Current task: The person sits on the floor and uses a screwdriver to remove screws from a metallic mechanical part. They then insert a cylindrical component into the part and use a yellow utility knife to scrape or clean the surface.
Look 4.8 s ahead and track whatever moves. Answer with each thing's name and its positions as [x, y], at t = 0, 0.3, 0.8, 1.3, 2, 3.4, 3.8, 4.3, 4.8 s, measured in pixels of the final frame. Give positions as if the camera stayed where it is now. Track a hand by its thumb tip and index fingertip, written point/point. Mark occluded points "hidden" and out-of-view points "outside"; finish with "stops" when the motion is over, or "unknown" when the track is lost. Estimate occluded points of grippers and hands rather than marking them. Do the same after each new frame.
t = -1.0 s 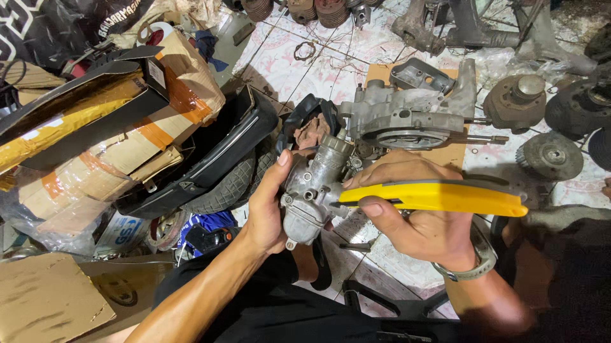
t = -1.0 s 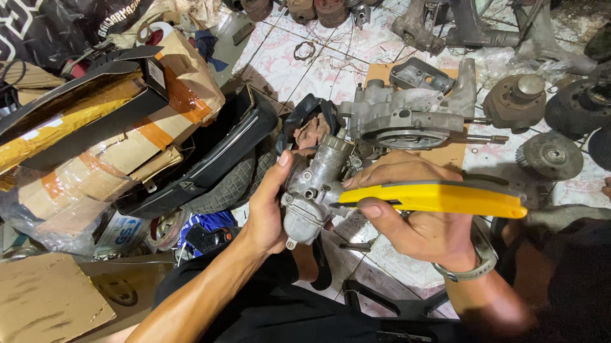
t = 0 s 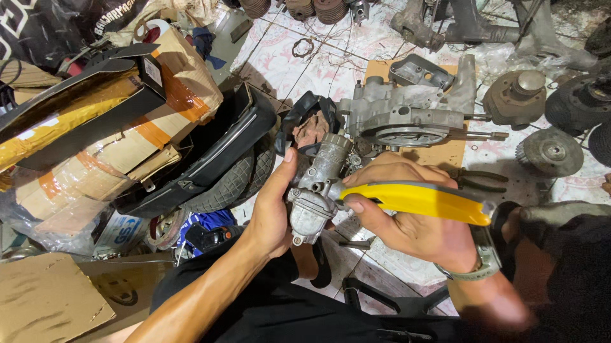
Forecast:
grey metal carburetor: [317, 191] [317, 192] [318, 191] [317, 192] [320, 189] [323, 192] [320, 193] [318, 190] [316, 179]
yellow utility knife: [415, 200] [415, 203] [414, 201] [409, 197] [420, 190] [413, 184] [405, 183] stops
left hand: [292, 154]/[336, 169] [292, 153]/[337, 170] [293, 154]/[338, 166] [295, 155]/[338, 165] [301, 165]/[317, 167] [308, 165]/[318, 164] [303, 160]/[315, 175] [298, 158]/[329, 171] [290, 152]/[334, 170]
right hand: [351, 205]/[349, 191] [349, 208]/[349, 196] [349, 207]/[347, 192] [350, 209]/[345, 193] [359, 208]/[349, 195] [354, 202]/[348, 188] [351, 212]/[345, 196] [353, 209]/[346, 190] [365, 192]/[369, 174]

